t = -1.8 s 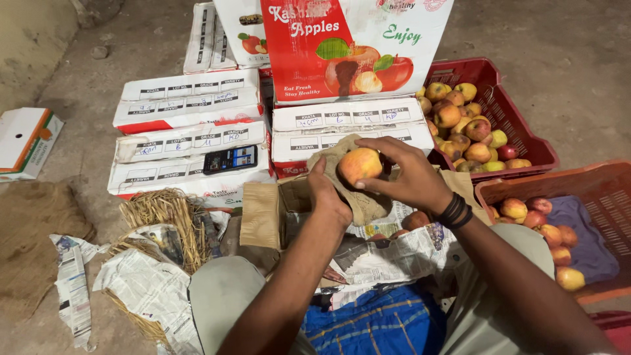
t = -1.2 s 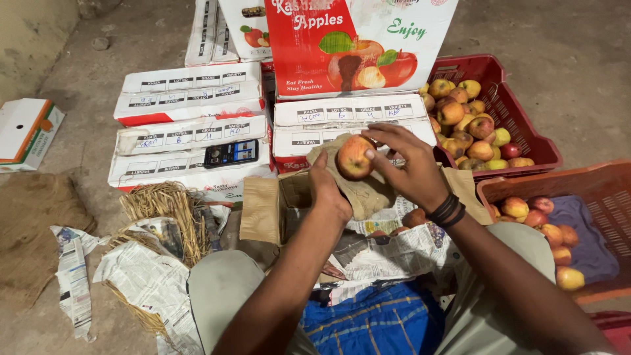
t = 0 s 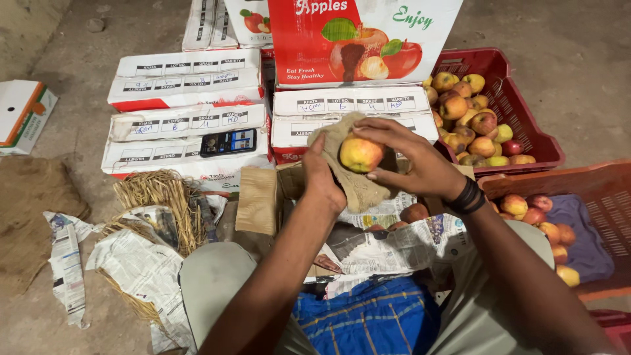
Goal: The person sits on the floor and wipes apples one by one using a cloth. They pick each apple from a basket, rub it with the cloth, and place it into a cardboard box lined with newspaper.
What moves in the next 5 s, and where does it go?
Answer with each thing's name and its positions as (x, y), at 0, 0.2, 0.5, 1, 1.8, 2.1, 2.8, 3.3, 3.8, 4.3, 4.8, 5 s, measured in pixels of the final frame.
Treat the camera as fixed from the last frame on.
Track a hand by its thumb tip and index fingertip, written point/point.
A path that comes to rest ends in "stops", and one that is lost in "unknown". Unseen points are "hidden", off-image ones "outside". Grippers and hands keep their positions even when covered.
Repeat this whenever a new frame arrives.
beige wiping cloth: (353, 179) (358, 190) (362, 182) (363, 191) (358, 181) (362, 184) (363, 189) (363, 186) (363, 180) (362, 179) (358, 175) (364, 184)
red-yellow apple: (362, 154) (362, 160) (369, 156) (371, 166) (362, 151) (370, 154) (372, 159) (372, 157) (368, 152) (375, 149) (367, 144) (368, 155)
left hand: (321, 133)/(348, 127) (330, 134)/(358, 137) (335, 128)/(366, 132) (337, 128)/(370, 134) (325, 133)/(359, 135) (330, 135)/(341, 154) (333, 127)/(361, 128) (336, 133)/(360, 143) (328, 128)/(357, 129) (333, 129)/(363, 129) (330, 125)/(361, 126) (334, 134)/(363, 138)
right hand: (367, 180)/(353, 133) (363, 184)/(362, 138) (373, 144)/(373, 129) (367, 167)/(367, 147) (374, 155)/(375, 118) (368, 177)/(373, 131) (377, 155)/(381, 135) (378, 164)/(379, 136) (369, 162)/(373, 129) (373, 165)/(376, 125) (373, 176)/(370, 117) (373, 176)/(371, 128)

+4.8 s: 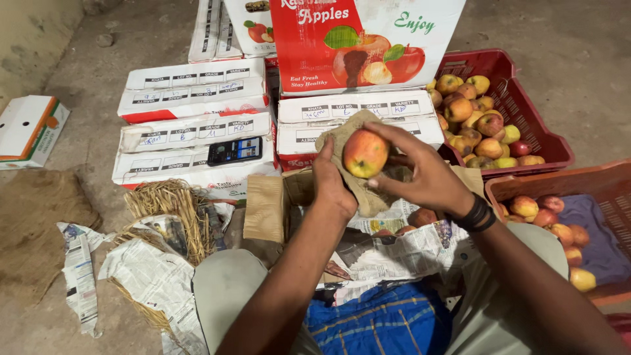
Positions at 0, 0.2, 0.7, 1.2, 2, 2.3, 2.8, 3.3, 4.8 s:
beige wiping cloth: (358, 183) (364, 192) (360, 191) (354, 187) (369, 189) (368, 198) (361, 190) (356, 182) (355, 168)
red-yellow apple: (365, 154) (366, 164) (362, 163) (366, 163) (365, 149) (364, 154) (367, 163) (372, 157) (385, 162)
left hand: (329, 135)/(360, 135) (333, 143)/(362, 146) (328, 143)/(358, 143) (319, 138)/(345, 132) (331, 149)/(360, 155) (333, 153)/(364, 152) (324, 144)/(350, 139) (322, 144)/(347, 137) (331, 140)/(360, 135)
right hand: (371, 184)/(367, 127) (372, 185)/(368, 137) (371, 184)/(367, 143) (370, 192)/(360, 146) (370, 167)/(380, 121) (363, 177)/(373, 129) (368, 179)/(367, 134) (364, 176)/(374, 131) (391, 191)/(389, 125)

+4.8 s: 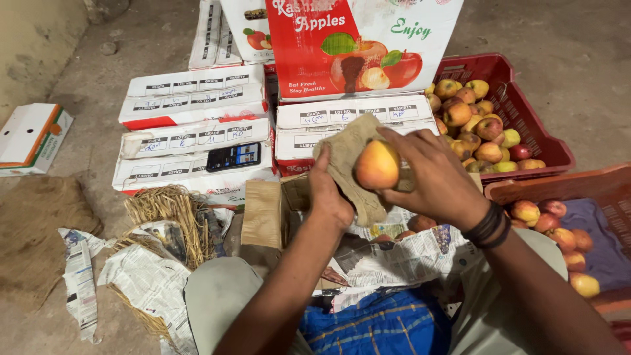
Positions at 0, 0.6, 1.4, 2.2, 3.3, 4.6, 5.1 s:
beige wiping cloth: (350, 172) (358, 174) (358, 188) (357, 165) (325, 149) (317, 150) (343, 191)
red-yellow apple: (378, 166) (387, 172) (383, 178) (408, 173) hidden hidden hidden
large red-orange apple: (422, 223) (422, 223) (422, 223) (422, 223) hidden (374, 167) (349, 170)
left hand: (325, 143)/(355, 138) (337, 146)/(363, 144) (340, 152)/(369, 151) (316, 146)/(343, 138) (280, 135)/(309, 120) (272, 138)/(297, 122) (308, 148)/(334, 140)
right hand: (385, 195)/(381, 128) (387, 199)/(381, 144) (384, 208)/(378, 151) (404, 197)/(399, 157) (399, 223)/(397, 220) (387, 190)/(378, 141) (357, 198)/(348, 151)

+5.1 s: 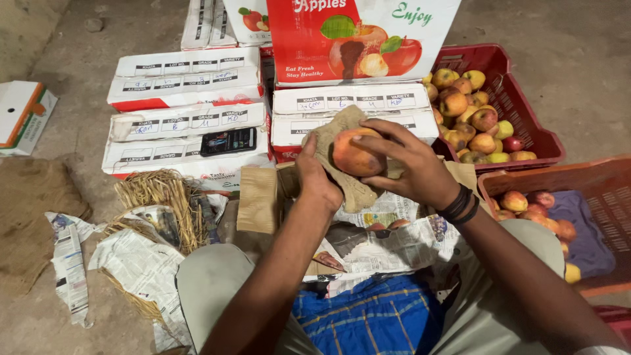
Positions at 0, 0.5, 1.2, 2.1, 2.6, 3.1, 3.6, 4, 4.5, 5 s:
beige wiping cloth: (345, 177) (348, 183) (352, 180) (360, 182) (361, 182) (365, 186) (369, 193) (372, 192) (370, 191) (364, 191)
large red-orange apple: (359, 152) (355, 153) (353, 144) (367, 148) (372, 148) (374, 153) (373, 158) (377, 158) (374, 156) (369, 155)
left hand: (311, 133)/(337, 127) (308, 137)/(336, 131) (308, 138)/(339, 133) (325, 132)/(358, 132) (328, 137)/(361, 135) (331, 136)/(363, 137) (333, 143)/(364, 146) (332, 142)/(361, 153) (332, 145)/(366, 150) (327, 150)/(359, 153)
right hand: (363, 183)/(356, 134) (358, 175)/(363, 123) (359, 170)/(362, 123) (359, 171)/(358, 122) (372, 182)/(366, 121) (373, 177)/(380, 115) (371, 170)/(371, 124) (371, 182)/(364, 134) (370, 181)/(368, 130) (367, 184)/(365, 128)

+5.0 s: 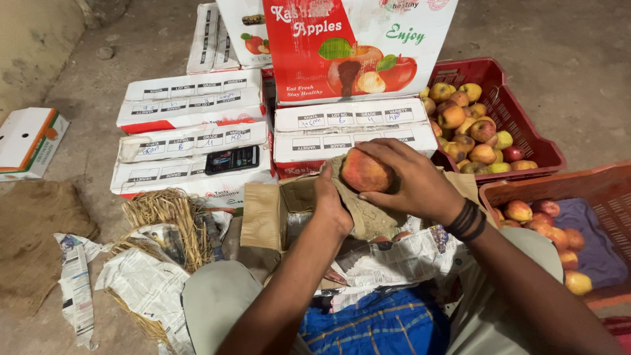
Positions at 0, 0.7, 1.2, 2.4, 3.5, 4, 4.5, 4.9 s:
beige wiping cloth: (365, 204) (367, 195) (364, 198) (377, 209) (373, 199) (346, 177) (359, 202) (378, 202)
large red-orange apple: (367, 171) (373, 153) (371, 166) (373, 170) (381, 163) (374, 177) (370, 175) (379, 153)
left hand: (327, 165)/(359, 168) (326, 152)/(356, 151) (326, 143)/(356, 143) (336, 157)/(372, 160) (336, 156)/(366, 157) (314, 150)/(348, 146) (321, 149)/(353, 147) (338, 153)/(372, 152)
right hand: (365, 198)/(362, 145) (362, 178)/(384, 124) (378, 196)/(368, 131) (373, 200)/(370, 142) (371, 173)/(380, 137) (374, 198)/(374, 149) (372, 203)/(368, 138) (374, 185)/(380, 121)

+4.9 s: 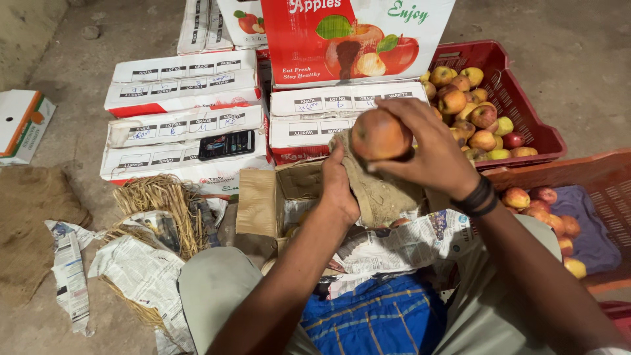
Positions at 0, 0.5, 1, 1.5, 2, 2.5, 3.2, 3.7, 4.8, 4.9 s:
beige wiping cloth: (378, 187) (376, 184) (374, 190) (367, 196) (375, 202) (369, 202) (376, 200) (372, 198) (383, 204) (384, 204)
large red-orange apple: (381, 135) (381, 132) (376, 152) (381, 166) (377, 162) (378, 167) (380, 163) (376, 161) (384, 165) (386, 163)
left hand: (337, 137)/(371, 136) (337, 138)/(370, 140) (331, 137)/(366, 141) (331, 136)/(364, 136) (339, 146)/(372, 149) (336, 139)/(371, 146) (337, 138)/(375, 141) (334, 139)/(373, 142) (346, 144)/(386, 148) (347, 144)/(387, 147)
right hand: (374, 169)/(381, 101) (369, 165)/(378, 98) (372, 181)/(367, 118) (375, 198)/(365, 132) (378, 192)/(364, 128) (379, 203)/(364, 135) (386, 197)/(369, 130) (382, 192)/(370, 117) (384, 196)/(371, 124) (389, 199)/(373, 132)

